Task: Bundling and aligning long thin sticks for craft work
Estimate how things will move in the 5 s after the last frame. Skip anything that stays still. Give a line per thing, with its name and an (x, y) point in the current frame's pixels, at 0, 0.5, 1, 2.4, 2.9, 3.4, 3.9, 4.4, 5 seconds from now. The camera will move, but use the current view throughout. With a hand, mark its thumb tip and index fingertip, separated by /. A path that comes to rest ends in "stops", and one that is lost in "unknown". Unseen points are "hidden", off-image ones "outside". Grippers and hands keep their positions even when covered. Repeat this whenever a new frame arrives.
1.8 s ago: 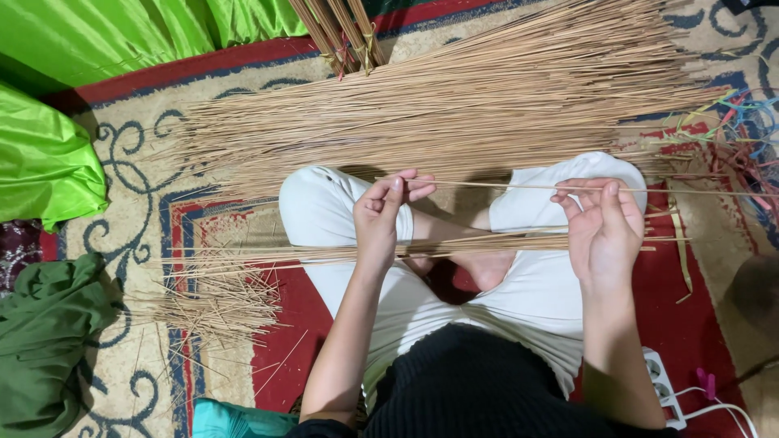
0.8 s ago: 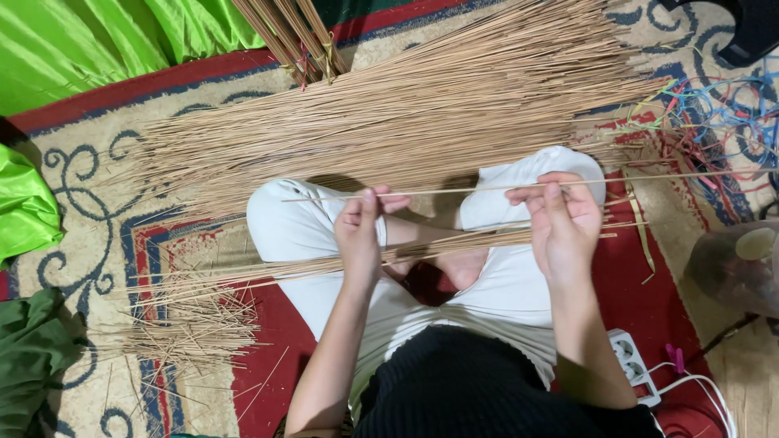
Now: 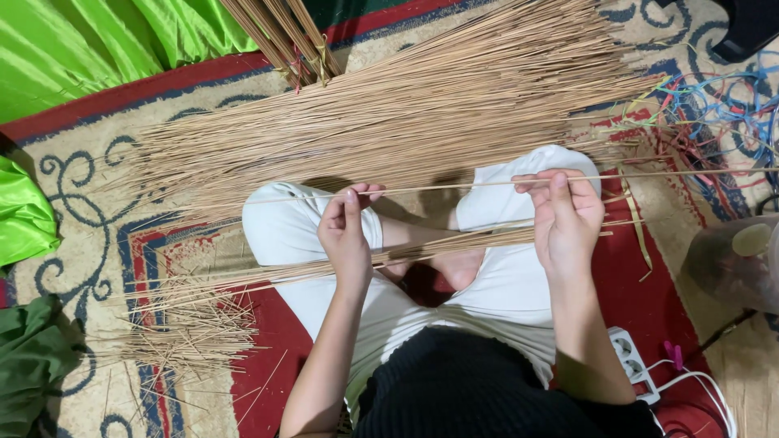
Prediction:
long thin tan stick: (493, 184) (467, 201) (410, 185) (296, 214) (284, 215) (284, 215) (284, 217) stops
left hand: (347, 192)/(365, 188) (399, 201)/(413, 214) (324, 189)/(348, 184) (403, 201)/(408, 196) (407, 202)/(414, 195) (395, 200)/(408, 196) (396, 201)/(410, 198) (406, 202)/(419, 194) (397, 203)/(410, 198)
right hand: (560, 175)/(542, 174) (507, 188)/(493, 194) (556, 173)/(537, 173) (508, 186)/(504, 187) (498, 189)/(481, 192) (513, 192)/(495, 189) (525, 194)/(502, 194) (522, 196)/(490, 187) (506, 197)/(496, 186)

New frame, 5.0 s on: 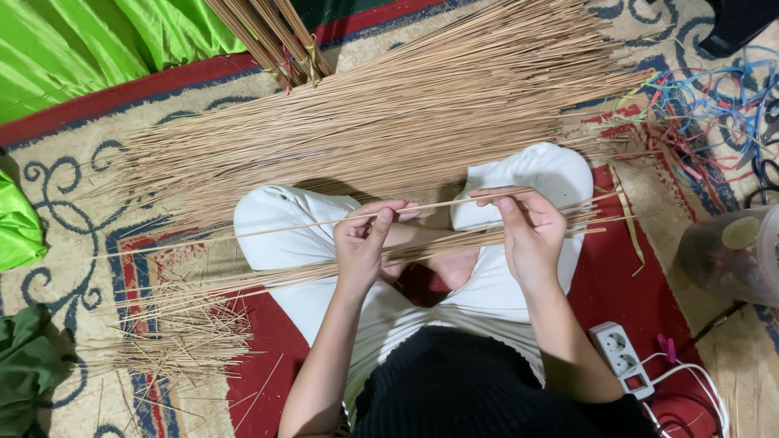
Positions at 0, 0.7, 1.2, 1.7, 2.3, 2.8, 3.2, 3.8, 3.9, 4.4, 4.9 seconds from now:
long thin tan stick: (278, 230) (268, 240) (267, 245) (269, 242) (332, 199) (414, 196) (489, 207) (507, 206) (518, 199) (541, 202) (553, 203)
left hand: (392, 207)/(405, 202) (392, 210)/(403, 204) (399, 213)/(409, 206) (396, 211)/(407, 205) (360, 198)/(367, 191) (350, 199)/(362, 196) (400, 210)/(411, 207) (397, 215)/(414, 206) (374, 210)/(389, 206) (368, 213)/(380, 216) (370, 209)/(386, 213)
right hand: (501, 199)/(491, 189) (467, 220)/(466, 223) (494, 199)/(491, 201) (475, 216)/(469, 219) (613, 180)/(601, 190) (657, 197)/(632, 200) (536, 197)/(517, 204) (514, 199)/(503, 203) (543, 189)/(535, 196) (551, 195)/(540, 202) (529, 199)/(508, 206)

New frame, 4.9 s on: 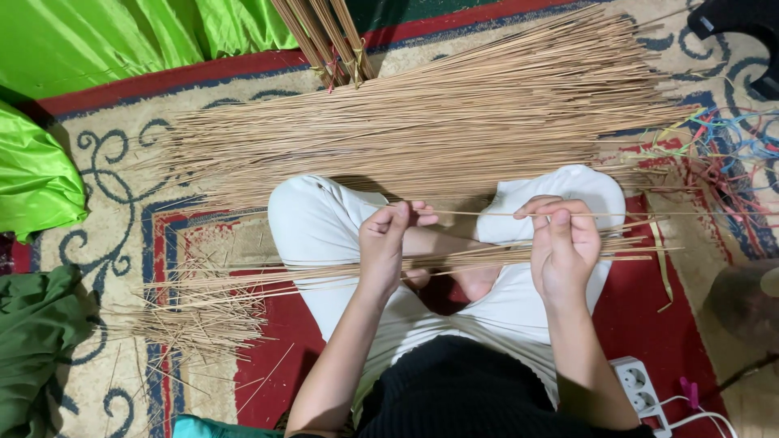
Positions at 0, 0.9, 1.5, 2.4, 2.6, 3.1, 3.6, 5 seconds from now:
long thin tan stick: (590, 215) (543, 214) (538, 202) (461, 194) (442, 198) (369, 182) (379, 219) (398, 214)
left hand: (403, 204)/(418, 210) (449, 215)/(459, 213) (371, 193)/(390, 195) (325, 189)/(339, 182) (393, 200)/(353, 178) (354, 191)/(334, 170) (391, 228)/(393, 225) (390, 180)/(392, 171)
right hand: (566, 209)/(543, 215) (529, 214)/(507, 216) (586, 203)/(568, 204) (606, 199)/(594, 192) (550, 203)/(563, 189) (595, 195)/(656, 193) (549, 219)/(547, 214) (491, 158)/(491, 163)

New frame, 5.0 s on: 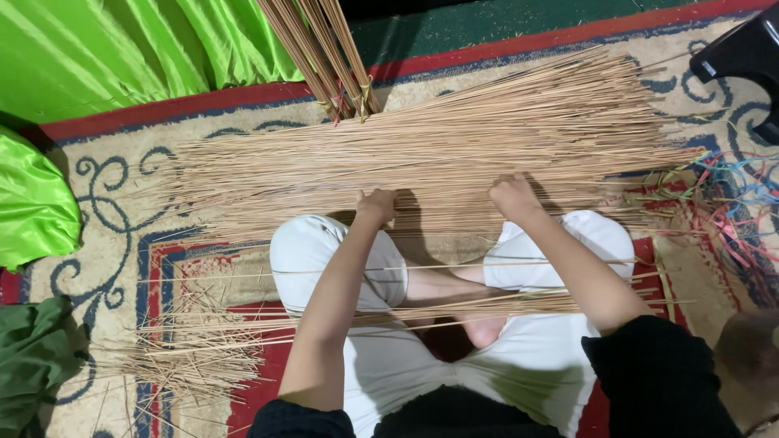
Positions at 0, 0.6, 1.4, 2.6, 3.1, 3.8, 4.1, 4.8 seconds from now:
long thin tan stick: hidden (449, 196) (405, 231) (366, 264) (370, 246) (471, 249) (449, 258) (529, 265)
left hand: (394, 215)/(396, 205) (375, 202)/(368, 198) (344, 231)/(307, 228) (449, 259)/(442, 258) (388, 245)/(379, 223) (374, 240)/(370, 224) (403, 250)/(401, 244) (398, 250)/(403, 240)
right hand: (496, 195)/(496, 200) (657, 189)/(668, 199) (625, 245)/(603, 244) (567, 270)/(560, 262) (659, 259)/(655, 257) (622, 258)/(638, 250) (552, 266)/(572, 260) (565, 260)/(592, 253)

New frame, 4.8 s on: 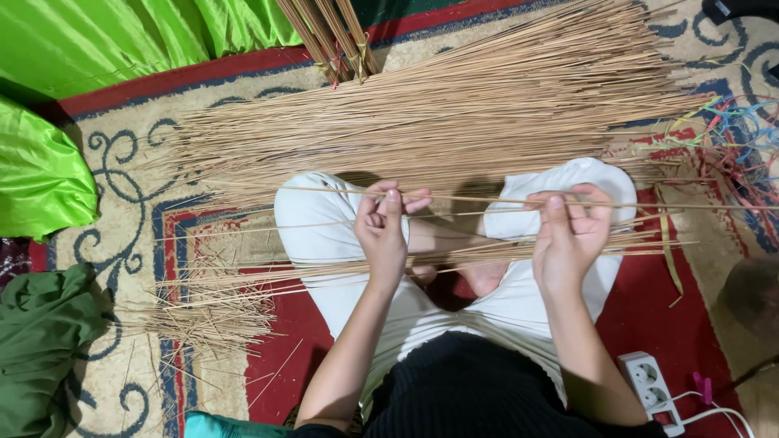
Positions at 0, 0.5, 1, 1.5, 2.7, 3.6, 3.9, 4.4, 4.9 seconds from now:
long thin tan stick: (517, 202) (522, 194) (558, 211) (580, 202) (575, 198) (527, 210) (539, 198) (524, 200) (501, 199)
left hand: (390, 193)/(395, 185) (372, 189)/(365, 175) (413, 201)/(411, 196) (387, 199)/(400, 181) (399, 194)/(424, 199) (429, 203)/(455, 216) (395, 189)/(426, 195) (429, 195)/(436, 196) (416, 191)/(433, 192)
right hand: (554, 197)/(580, 188) (595, 188)/(612, 182) (527, 205)/(542, 201) (563, 197)/(581, 191) (557, 200)/(570, 190) (536, 202)/(543, 198) (553, 194)/(568, 179) (552, 194)/(566, 192) (535, 194)/(539, 191)

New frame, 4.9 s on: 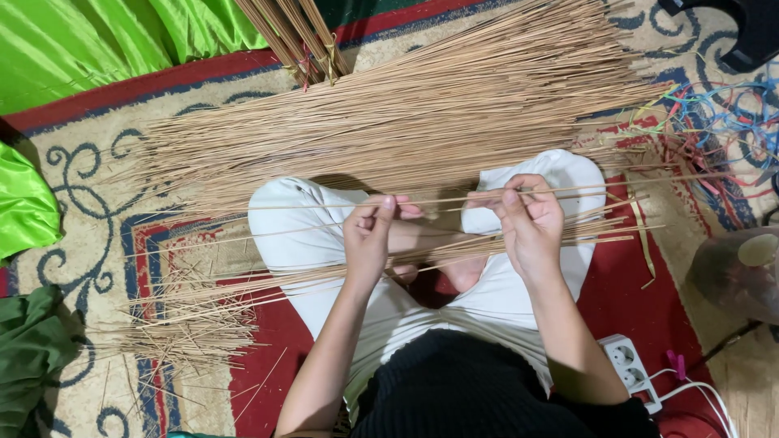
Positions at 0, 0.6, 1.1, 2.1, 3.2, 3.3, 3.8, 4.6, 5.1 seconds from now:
long thin tan stick: (475, 198) (446, 201) (428, 207) (353, 215) (305, 209) (305, 210) (372, 195) (428, 187) (374, 202)
left hand: (391, 194)/(408, 195) (411, 199)/(420, 200) (409, 203)/(420, 208) (406, 202)/(429, 207) (397, 198)/(415, 198) (399, 200)/(418, 200) (353, 190)/(366, 178) (369, 198)/(351, 185) (319, 212)/(319, 204)
right hand: (507, 192)/(512, 188) (514, 191)/(523, 189) (509, 192)/(514, 189) (533, 190)/(503, 200) (536, 193)/(509, 191) (540, 191)/(513, 190) (583, 172)/(574, 167) (553, 182)/(577, 162) (521, 200)/(522, 194)

